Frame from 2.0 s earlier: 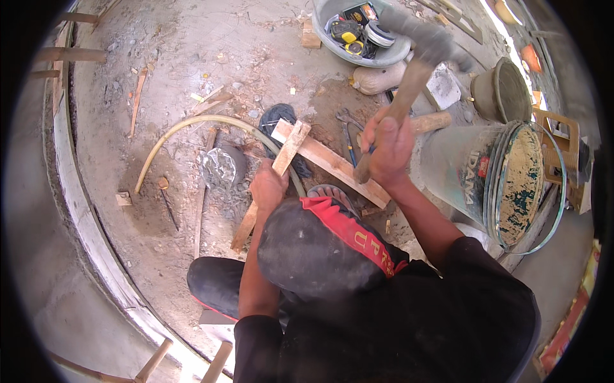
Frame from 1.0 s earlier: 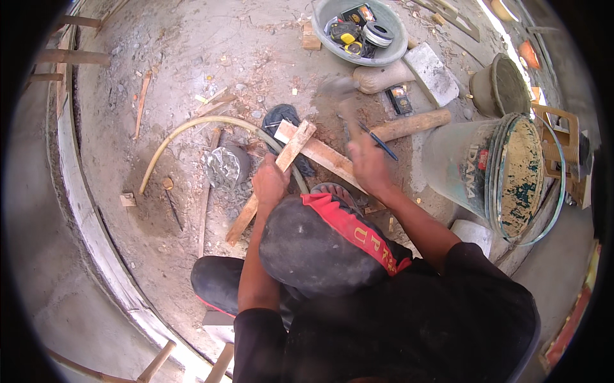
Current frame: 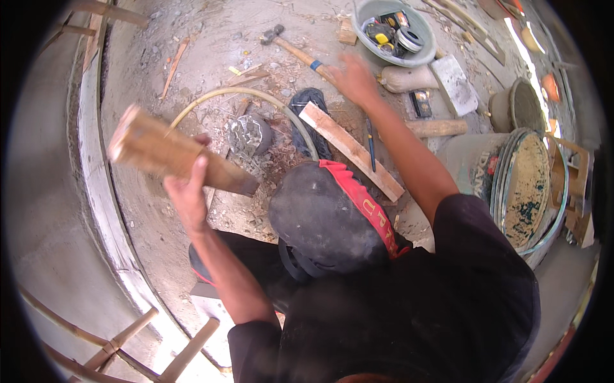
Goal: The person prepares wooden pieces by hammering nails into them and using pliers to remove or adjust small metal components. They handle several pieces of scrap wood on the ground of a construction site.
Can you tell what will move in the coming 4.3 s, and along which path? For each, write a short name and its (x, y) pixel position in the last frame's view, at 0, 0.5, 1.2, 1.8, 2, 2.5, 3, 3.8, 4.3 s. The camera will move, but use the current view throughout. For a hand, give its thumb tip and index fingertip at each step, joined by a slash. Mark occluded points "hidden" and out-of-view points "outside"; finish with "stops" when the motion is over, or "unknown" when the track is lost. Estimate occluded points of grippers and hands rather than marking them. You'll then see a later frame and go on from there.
wooden-handled hammer with blue tape: (307, 59) (293, 50) stops
blue-handled pincer pliers: (369, 136) (366, 131) (111, 374) outside outside (147, 377) (136, 348) (119, 364) (115, 363)
narrow scrap wood piece: (187, 160) (178, 222) (163, 214) (172, 219) (169, 219) (166, 228) (177, 211) (167, 221) (166, 222)
left hand: (208, 158)/(192, 136) (111, 273)/(127, 230) (106, 214)/(122, 202) (122, 215)/(137, 201) (122, 218)/(141, 205) (123, 221)/(145, 213) (129, 212)/(146, 195) (128, 220)/(145, 210) (125, 217)/(146, 209)
right hand: (332, 70)/(343, 61) (387, 128)/(396, 118) (300, 107)/(304, 129) (186, 271)/(197, 270) (219, 275)/(221, 277) (210, 264)/(209, 271) (222, 234)/(234, 208) (181, 252)/(194, 227) (174, 253)/(187, 221)

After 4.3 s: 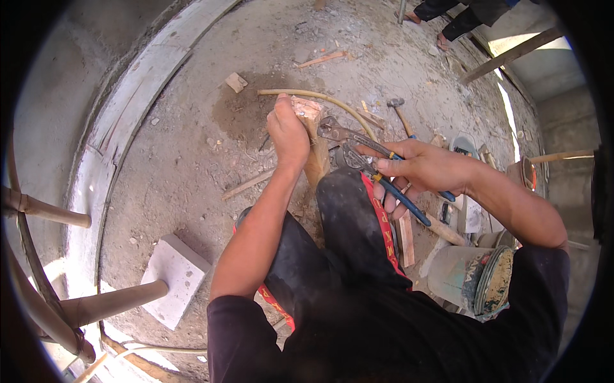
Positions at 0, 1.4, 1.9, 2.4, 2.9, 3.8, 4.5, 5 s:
blue-handled pincer pliers: (369, 156) (374, 158) (366, 162) (419, 186) (394, 170) (368, 157) (450, 190) (427, 199)
narrow scrap wood piece: (315, 142) (304, 141) (305, 141) (312, 140) (323, 143) (307, 143) (317, 141) (284, 133)
left hand: (282, 95)/(301, 114) (270, 99)/(293, 109) (273, 95)/(301, 106) (301, 96)/(312, 106) (322, 96)/(333, 114) (298, 93)/(313, 108) (263, 85)/(289, 98) (130, 158)/(148, 156)
right hand: (378, 165)/(364, 159) (362, 160)/(354, 170) (349, 167)/(356, 185) (386, 166)/(373, 182) (366, 171)/(368, 187) (354, 167)/(357, 171) (450, 181)/(440, 179) (419, 202)/(431, 191)

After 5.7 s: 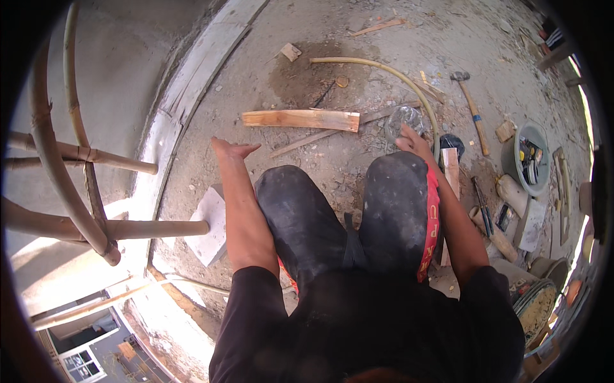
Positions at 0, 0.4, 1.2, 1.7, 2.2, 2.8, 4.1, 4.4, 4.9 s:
wooden-handled hammer with blue tape: (474, 111) (474, 111) (474, 111) (468, 110) (465, 111) (466, 77) (304, 88) (290, 39) (271, 45)
wide scrap wood plank: (450, 187) (451, 201) (398, 65) (375, 138) (356, 130) (287, 140) (277, 145) (268, 140) (268, 140)
left hand: (205, 139)/(226, 146) (235, 121)/(248, 128) (402, 59)/(387, 52) (374, 152)/(358, 128) (350, 152)/(343, 128) (295, 163)/(274, 150) (292, 165)/(279, 164) (285, 157)/(272, 159) (285, 158)/(273, 159)
right hand: (395, 141)/(400, 127) (450, 218)/(465, 208) (394, 119)/(414, 88) (470, 140)/(482, 135) (467, 144)/(477, 138) (464, 120)/(465, 127) (308, 104)/(319, 101) (286, 64)/(297, 61) (272, 64)/(282, 69)

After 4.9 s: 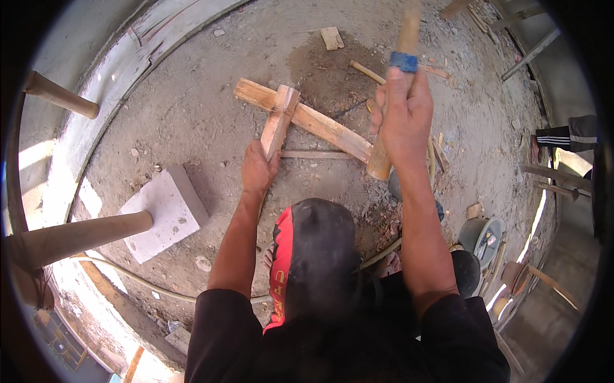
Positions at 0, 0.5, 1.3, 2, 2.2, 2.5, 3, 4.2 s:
wooden-handled hammer with blue tape: (406, 53) (375, 57) (343, 100) (360, 71) (434, 3) (341, 100) (374, 35) (338, 62)
right hand: (389, 75)/(386, 84) (365, 81)/(368, 94) (349, 108)/(358, 112) (360, 86)/(365, 98) (400, 29)/(401, 42) (341, 113)/(348, 120) (362, 49)/(367, 60) (341, 69)/(346, 79)

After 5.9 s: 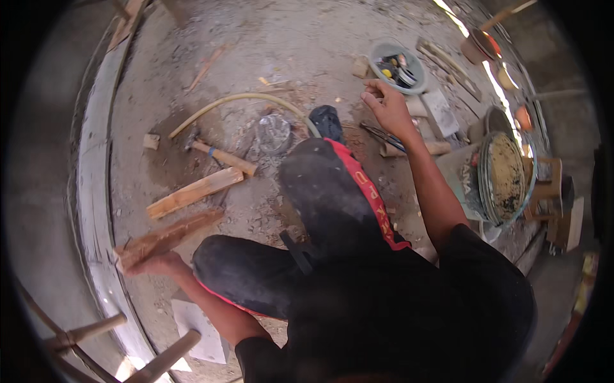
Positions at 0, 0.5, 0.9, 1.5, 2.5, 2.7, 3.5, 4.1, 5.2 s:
blue-handled pincer pliers: (382, 136) (393, 150) (390, 151) (391, 124) (361, 99) (348, 103) (413, 112) (366, 106) (413, 121)
wide scrap wood plank: (168, 239) (186, 171) (306, 102) (314, 108) (325, 107) (323, 108) (314, 106) (330, 104) (300, 116)
left hand: (128, 273)/(124, 238) (97, 169)/(145, 140) (239, 81)/(267, 75) (271, 60)/(288, 66) (287, 62)/(305, 82) (283, 64)/(304, 85) (269, 64)/(290, 68) (288, 60)/(311, 72) (244, 74)/(264, 73)
right hand: (365, 96)/(368, 84) (396, 155)/(405, 150) (394, 148)/(401, 152) (398, 135)/(386, 129) (373, 110)/(373, 125) (357, 127)/(370, 139) (414, 102)/(402, 103) (381, 114)/(366, 123) (405, 124)/(400, 121)

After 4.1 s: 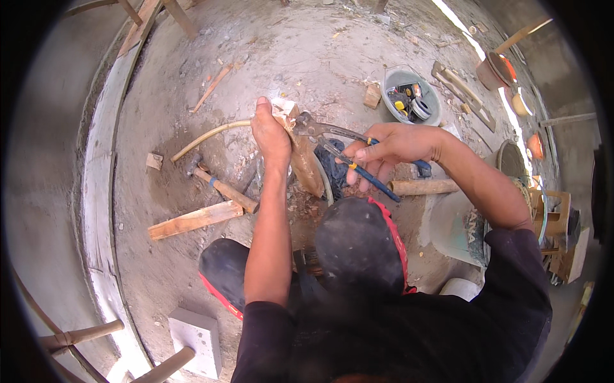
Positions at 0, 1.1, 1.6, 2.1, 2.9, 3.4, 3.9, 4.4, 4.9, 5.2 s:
blue-handled pincer pliers: (342, 146) (403, 149) (391, 189) (373, 154) (391, 126) (383, 122) (395, 178) (372, 184) hidden hidden
wide scrap wood plank: (301, 150) (274, 159) (271, 151) (249, 155) (375, 147) (237, 167) (186, 215) (181, 217) (188, 238) (188, 238)
left hand: (255, 101)/(283, 108) (211, 122)/(234, 114) (249, 122)/(235, 123) (177, 162)/(192, 153) (329, 171)/(313, 175) (256, 152)/(248, 152) (163, 206)/(163, 216) (201, 189)/(193, 194) (233, 234)/(215, 224) (234, 249)/(218, 240)
right hand: (358, 159)/(344, 166) (392, 156)/(387, 152) (387, 188)/(378, 187) (370, 155)/(358, 148) (375, 147)/(376, 120) (375, 119)/(368, 110) (389, 186)/(391, 185) (375, 198)/(380, 178) (350, 190)/(350, 173) (263, 205)/(254, 190)

